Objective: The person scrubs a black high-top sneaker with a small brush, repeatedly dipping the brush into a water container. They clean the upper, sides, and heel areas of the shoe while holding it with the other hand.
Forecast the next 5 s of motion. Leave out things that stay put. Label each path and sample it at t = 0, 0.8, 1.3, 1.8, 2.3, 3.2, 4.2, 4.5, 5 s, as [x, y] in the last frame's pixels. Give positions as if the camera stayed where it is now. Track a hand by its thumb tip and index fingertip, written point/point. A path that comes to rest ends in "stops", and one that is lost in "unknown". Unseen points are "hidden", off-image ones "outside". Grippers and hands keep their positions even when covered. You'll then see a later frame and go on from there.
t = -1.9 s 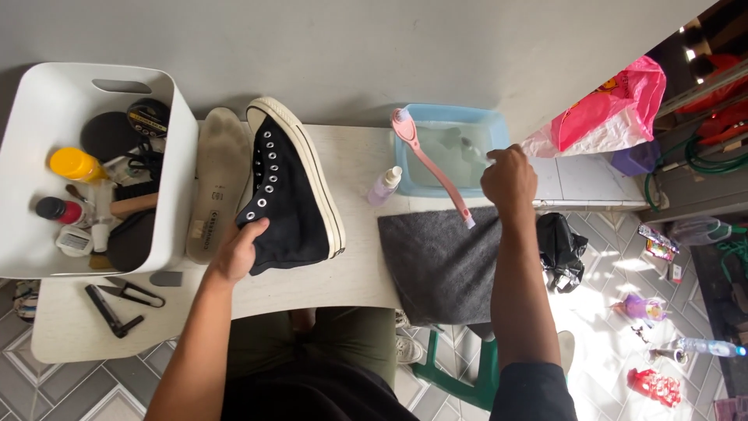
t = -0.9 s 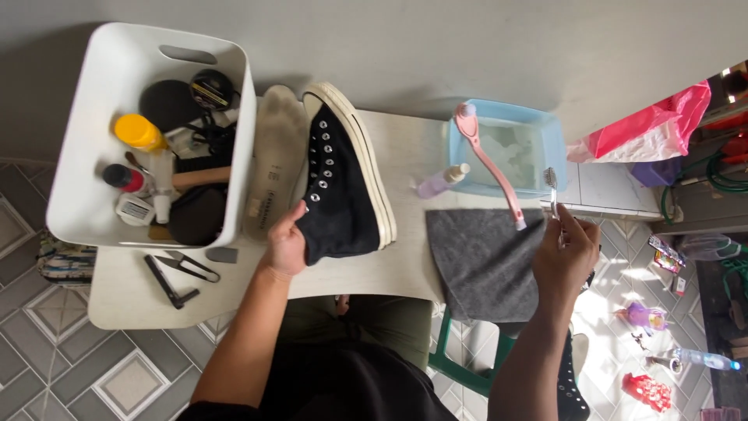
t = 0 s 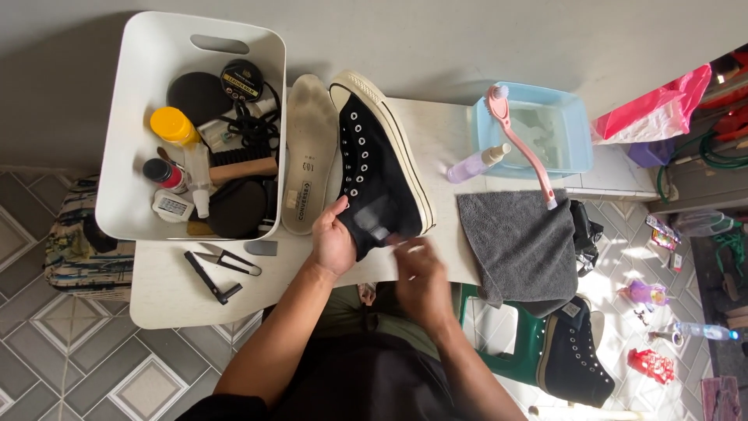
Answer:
small clear toothbrush: [397, 241] [389, 239] [397, 237] [404, 231] [414, 239] [392, 254] [366, 243] [375, 235] [367, 232]
left hand: [346, 199]/[366, 189] [344, 194]/[363, 183] [351, 195]/[376, 178] [331, 194]/[354, 185] [335, 195]/[360, 186] [338, 195]/[364, 185] [334, 198]/[358, 188] [331, 196]/[358, 188] [306, 194]/[365, 182]
right hand: [394, 251]/[385, 251] [390, 257]/[384, 237] [405, 257]/[402, 250] [409, 247]/[403, 233] [421, 257]/[420, 245] [397, 271]/[395, 261] [384, 257]/[373, 252] [385, 246]/[375, 240] [384, 243]/[371, 235]

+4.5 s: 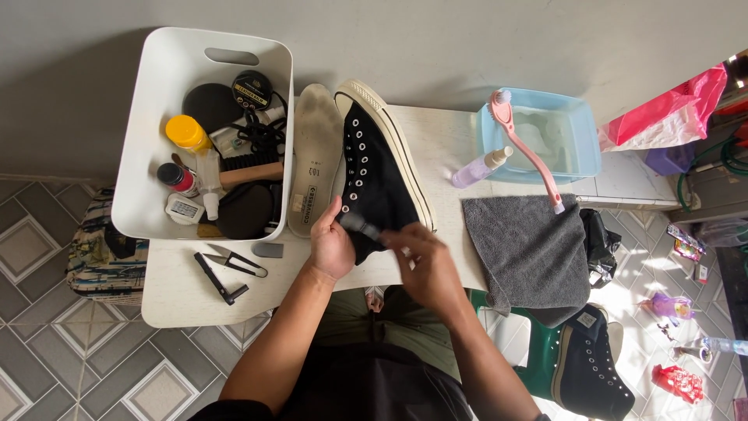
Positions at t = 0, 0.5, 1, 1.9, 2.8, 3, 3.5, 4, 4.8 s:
black high-top sneaker: [382, 178] [377, 180] [380, 186] [385, 189] [385, 190] [376, 186] [370, 184] [375, 190] [373, 190]
small clear toothbrush: [378, 235] [369, 231] [564, 141] [588, 187] [576, 172] [445, 209] [381, 211] [399, 209] [386, 207]
left hand: [336, 198]/[362, 190] [311, 195]/[368, 183] [312, 195]/[369, 184] [333, 202]/[376, 194] [339, 218]/[358, 207] [334, 210]/[358, 197] [338, 210]/[365, 199] [336, 208]/[362, 201] [328, 198]/[371, 194]
right hand: [388, 246]/[378, 240] [386, 242]/[374, 234] [570, 149]/[563, 138] [588, 198]/[590, 183] [582, 194]/[583, 181] [448, 216]/[441, 210] [394, 217]/[389, 212] [410, 217]/[409, 213] [399, 217]/[393, 214]

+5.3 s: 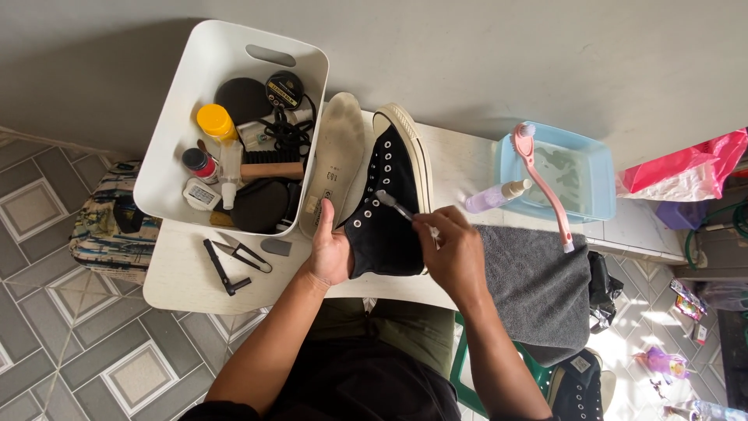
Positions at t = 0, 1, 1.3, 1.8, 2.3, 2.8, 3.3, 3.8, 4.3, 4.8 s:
black high-top sneaker: [393, 201] [407, 196] [411, 196] [406, 194] stops
small clear toothbrush: [406, 213] [417, 210] [427, 217] [427, 218] [416, 225] [410, 239] [440, 211] [446, 195] [426, 244] [422, 266]
left hand: [323, 200]/[392, 204] [342, 175]/[413, 189] [341, 174]/[412, 184] [331, 179]/[404, 185] [325, 181]/[401, 187] [322, 181]/[399, 185] [332, 179]/[396, 183] [335, 179]/[397, 180] [334, 183]/[397, 182] [337, 180]/[404, 186]
right hand: [419, 225]/[413, 223] [430, 224]/[427, 219] [437, 229]/[433, 224] [435, 232]/[432, 228] [422, 234]/[418, 231] [417, 248]/[412, 246] [446, 217]/[447, 216] [454, 202]/[453, 196] [434, 262]/[433, 253] [426, 278]/[423, 269]

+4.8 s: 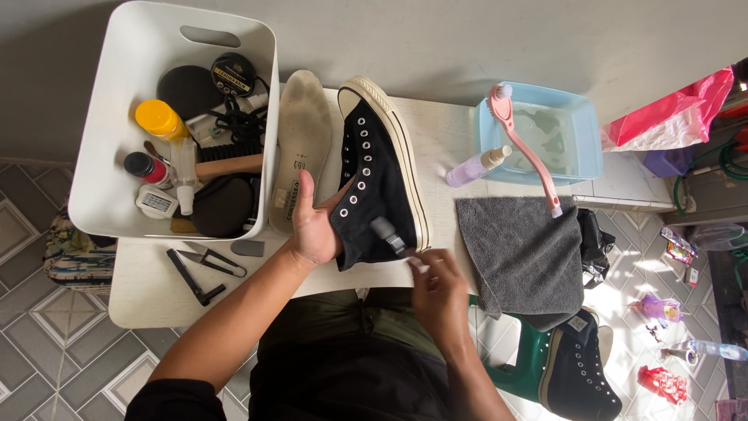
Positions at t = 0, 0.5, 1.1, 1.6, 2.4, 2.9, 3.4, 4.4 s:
black high-top sneaker: [379, 181] [376, 185] [380, 189] [385, 186] [388, 186] [393, 188] [392, 195] [400, 187]
small clear toothbrush: [406, 251] [381, 263] [416, 256] [404, 275] [413, 274] [419, 273] [570, 216] [597, 200]
left hand: [301, 172]/[377, 168] [331, 194]/[382, 190] [332, 189]/[393, 188] [334, 189]/[399, 189] [333, 188]/[402, 186] [332, 190]/[404, 187] [347, 199]/[398, 189] [408, 243]/[413, 255]
right hand: [411, 264]/[408, 255] [392, 276]/[386, 268] [418, 268]/[420, 265] [408, 284]/[427, 306] [419, 283]/[423, 290] [421, 285]/[424, 288] [573, 232]/[572, 225] [602, 216]/[602, 203]

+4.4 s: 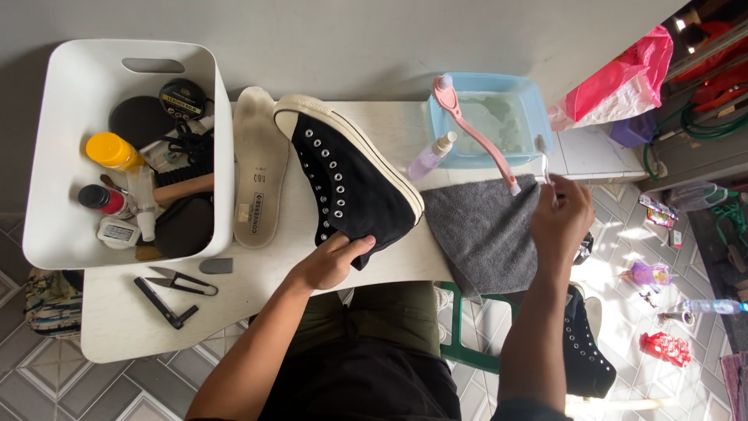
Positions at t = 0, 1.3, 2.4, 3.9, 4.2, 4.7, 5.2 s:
black high-top sneaker: [355, 187] [359, 181] [338, 175] [324, 176] [328, 176] stops
small clear toothbrush: [546, 173] [413, 238] [398, 220] [365, 238] [380, 232] [370, 249] [362, 247]
left hand: [370, 240]/[378, 252] [339, 200]/[372, 175] [285, 193]/[319, 158] [265, 195]/[299, 159] [273, 197]/[316, 166] [280, 198]/[325, 164] [283, 199]/[314, 163]
right hand: [553, 188]/[551, 176] [427, 252]/[418, 262] [410, 236]/[401, 235] [380, 240]/[374, 250] [396, 241]/[392, 242] [381, 255]/[385, 268] [378, 250]/[369, 252]

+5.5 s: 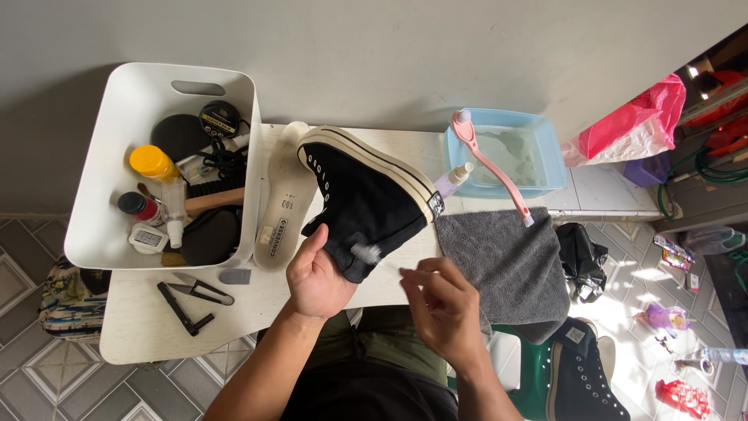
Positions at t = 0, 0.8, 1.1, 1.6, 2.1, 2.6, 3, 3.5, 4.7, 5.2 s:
black high-top sneaker: [367, 202] [373, 206] [371, 206] [384, 200] [336, 193] [334, 198] [347, 205] [344, 205] [363, 238] [357, 211]
small clear toothbrush: [395, 268] [371, 288] [390, 276] [454, 266] [439, 256] [473, 269] [432, 283] [450, 275] [551, 152] [561, 186]
left hand: [324, 224]/[365, 196] [344, 234]/[393, 226] [332, 230]/[379, 212] [311, 210]/[361, 181] [355, 247]/[353, 229] [334, 235]/[341, 200] [354, 243]/[379, 232] [355, 243]/[371, 221] [304, 221]/[348, 199] [314, 207]/[338, 183]
right hand: [412, 274]/[410, 272] [389, 304]/[381, 298] [401, 291]/[395, 291] [458, 284]/[454, 278] [445, 274]/[442, 271] [422, 275]/[424, 270] [366, 252]/[376, 239] [401, 241]/[393, 242] [559, 162]/[552, 152] [565, 205]/[564, 190]

